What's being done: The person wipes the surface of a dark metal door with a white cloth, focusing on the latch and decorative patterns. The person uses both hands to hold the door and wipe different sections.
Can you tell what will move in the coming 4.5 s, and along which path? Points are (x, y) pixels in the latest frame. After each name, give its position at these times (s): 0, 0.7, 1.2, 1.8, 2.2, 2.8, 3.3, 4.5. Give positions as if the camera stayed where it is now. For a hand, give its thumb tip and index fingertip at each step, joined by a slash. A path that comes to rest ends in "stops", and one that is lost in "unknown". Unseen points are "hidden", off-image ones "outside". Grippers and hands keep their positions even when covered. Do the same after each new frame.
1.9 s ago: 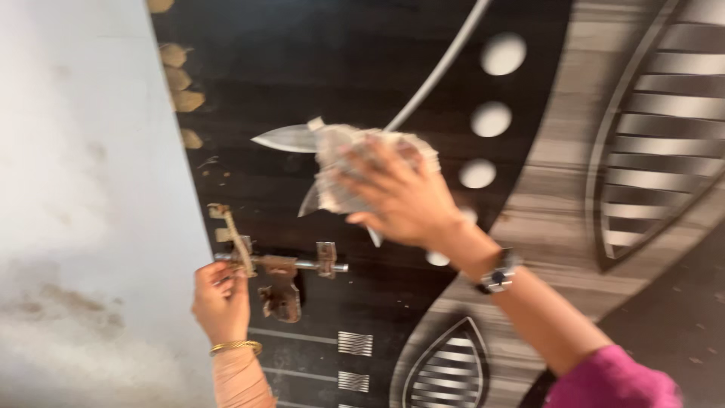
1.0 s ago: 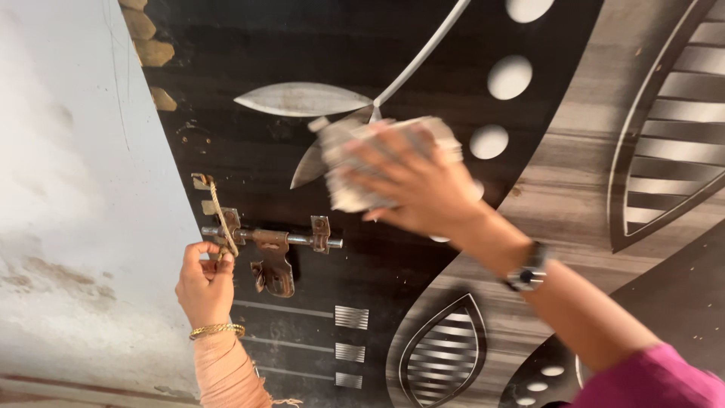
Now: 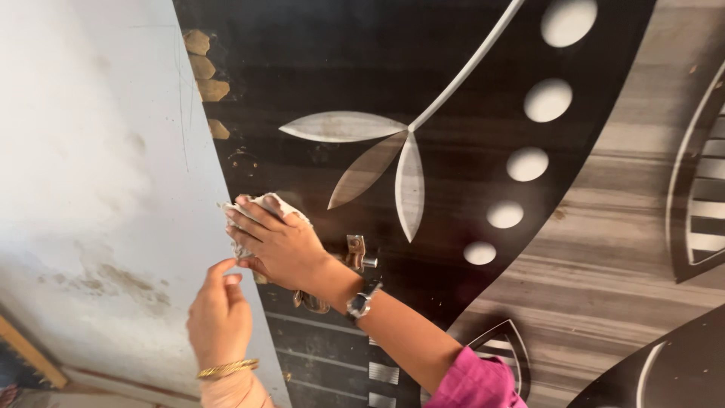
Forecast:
white cloth: (265, 223) (352, 247) (366, 249) (531, 128) (433, 146) (302, 248) (336, 192) (265, 227)
left hand: (230, 282)/(233, 263) (257, 267)/(255, 245) (276, 262)/(272, 242) (291, 283)/(284, 278) (305, 288)/(291, 283) (304, 290)/(282, 288) (293, 290)/(284, 289) (271, 290)/(255, 292)
right hand: (242, 264)/(231, 221) (361, 284)/(336, 251) (348, 273)/(329, 250) (462, 194)/(471, 132) (414, 198)/(386, 166) (310, 276)/(276, 264) (340, 219)/(304, 200) (266, 247)/(231, 233)

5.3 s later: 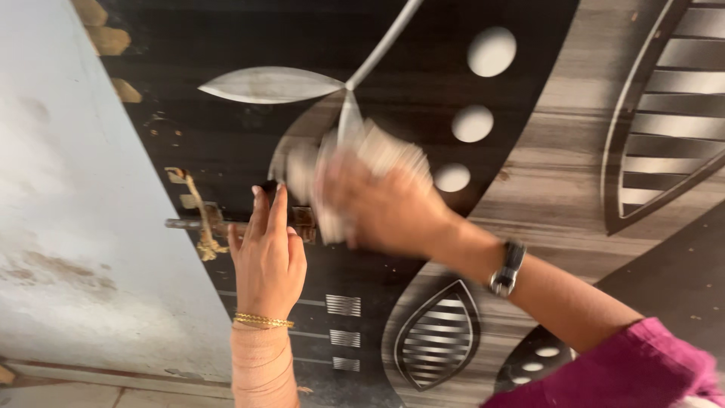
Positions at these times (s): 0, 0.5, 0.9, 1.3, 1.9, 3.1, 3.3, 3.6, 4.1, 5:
white cloth: (357, 176) (400, 193) (593, 43) (478, 188) (655, 155) (440, 59) (348, 219) (312, 26) (235, 69) (439, 190)
left hand: (287, 227)/(281, 186) (300, 234)/(277, 191) (305, 228)/(276, 192) (342, 225)/(292, 192) (470, 257)/(463, 211) (558, 367)/(588, 315) (518, 365)/(544, 311) (336, 227)/(282, 180) (281, 221)/(217, 204) (378, 253)/(295, 203)
right hand: (348, 216)/(316, 172) (404, 229)/(382, 212) (514, 107)/(530, 48) (470, 227)/(460, 195) (593, 202)/(616, 158) (421, 126)/(395, 78) (351, 231)/(319, 227) (301, 118)/(270, 77) (246, 132)/(205, 95) (442, 198)/(407, 185)

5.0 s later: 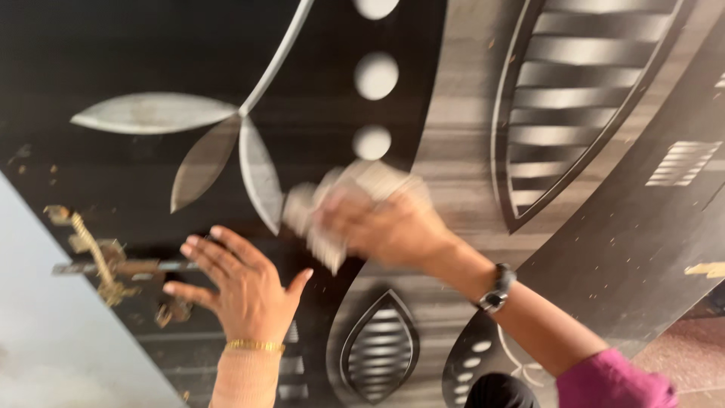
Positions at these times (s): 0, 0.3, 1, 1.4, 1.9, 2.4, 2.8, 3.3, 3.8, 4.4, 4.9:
white cloth: (357, 206) (447, 124) (428, 215) (591, 116) (402, 187) (421, 151) (563, 116) (442, 179) (384, 255) (505, 175) (641, 125)
left hand: (306, 274)/(211, 232) (316, 275)/(250, 225) (356, 296)/(303, 229) (357, 295)/(301, 229) (358, 299)/(310, 234) (353, 300)/(331, 233) (356, 308)/(327, 240) (364, 284)/(330, 226) (347, 289)/(316, 233) (347, 289)/(320, 237) (352, 292)/(319, 234)
right hand: (361, 214)/(325, 204) (413, 178)/(415, 130) (418, 236)/(405, 217) (550, 135)/(572, 94) (400, 215)/(374, 190) (411, 193)/(399, 157) (512, 143)/(550, 101) (457, 219)/(436, 188) (389, 273)/(364, 259) (469, 224)/(475, 183) (580, 154)/(615, 118)

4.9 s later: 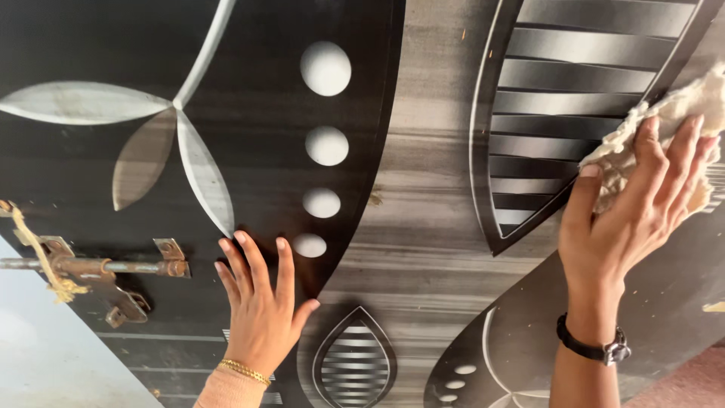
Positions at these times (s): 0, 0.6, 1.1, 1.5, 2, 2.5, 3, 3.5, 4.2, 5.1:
white cloth: (659, 142) (674, 140) (458, 224) (358, 227) (196, 169) (20, 186) (56, 48) (587, 11) (425, 127) (594, 151)
left hand: (318, 301)/(282, 237) (315, 298)/(279, 238) (316, 304)/(280, 244) (299, 290)/(270, 238) (48, 250)/(37, 233) outside (91, 266)/(83, 237) (205, 275)/(166, 222) (88, 248)/(61, 199) (208, 259)/(173, 207)
right hand: (584, 170)/(628, 131) (612, 168)/(654, 136) (445, 258)/(441, 243) (360, 246)/(331, 235) (209, 211)/(160, 176) (25, 211)/outside (61, 85)/outside (549, 52)/outside (394, 171)/(404, 117) (546, 175)/(575, 130)

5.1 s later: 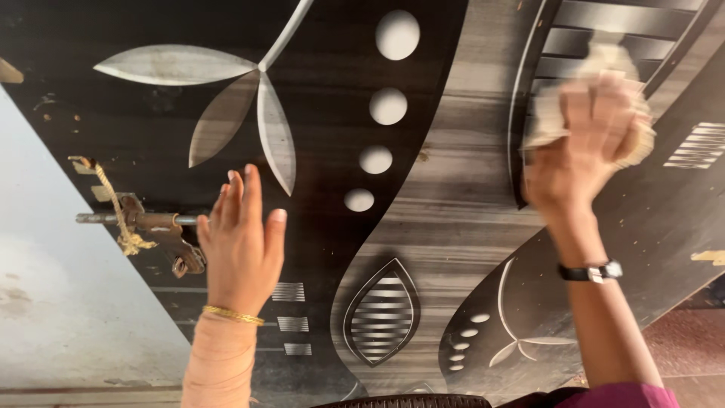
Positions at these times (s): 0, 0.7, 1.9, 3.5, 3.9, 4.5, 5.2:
white cloth: (591, 113) (318, 171) (459, 175) (459, 165) (453, 117) (607, 106) (625, 112)
left hand: (278, 213)/(248, 168) (242, 211)/(224, 171) (353, 271)/(305, 201) (337, 270)/(286, 200) stops
right hand: (550, 137)/(577, 96) (318, 202)/(286, 172) (454, 198)/(443, 179) (457, 192)/(456, 183) (443, 200)/(439, 194) (566, 143)/(575, 135) (590, 125)/(614, 102)

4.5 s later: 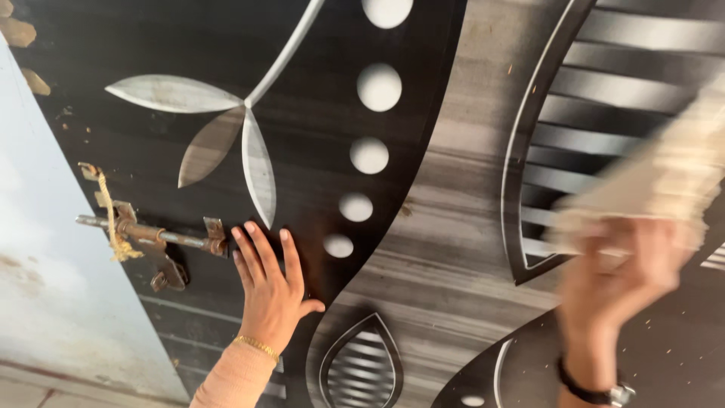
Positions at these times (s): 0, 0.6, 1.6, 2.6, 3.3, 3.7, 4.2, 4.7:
white cloth: (651, 187) (675, 198) (473, 252) (432, 163) (353, 237) (271, 235) (315, 162) (404, 300)
left hand: (325, 307)/(284, 227) (326, 306)/(284, 224) (323, 304)/(285, 222) (328, 311)/(284, 229) (382, 328)/(355, 251) (329, 289)/(285, 231) (356, 212)/(311, 158) (383, 312)/(428, 299)
right hand: (595, 222)/(608, 213) (629, 205)/(661, 184) (457, 285)/(455, 275) (423, 270)/(417, 252) (373, 301)/(367, 285) (571, 211)/(595, 172) (553, 205)/(575, 171) (602, 199)/(606, 174)

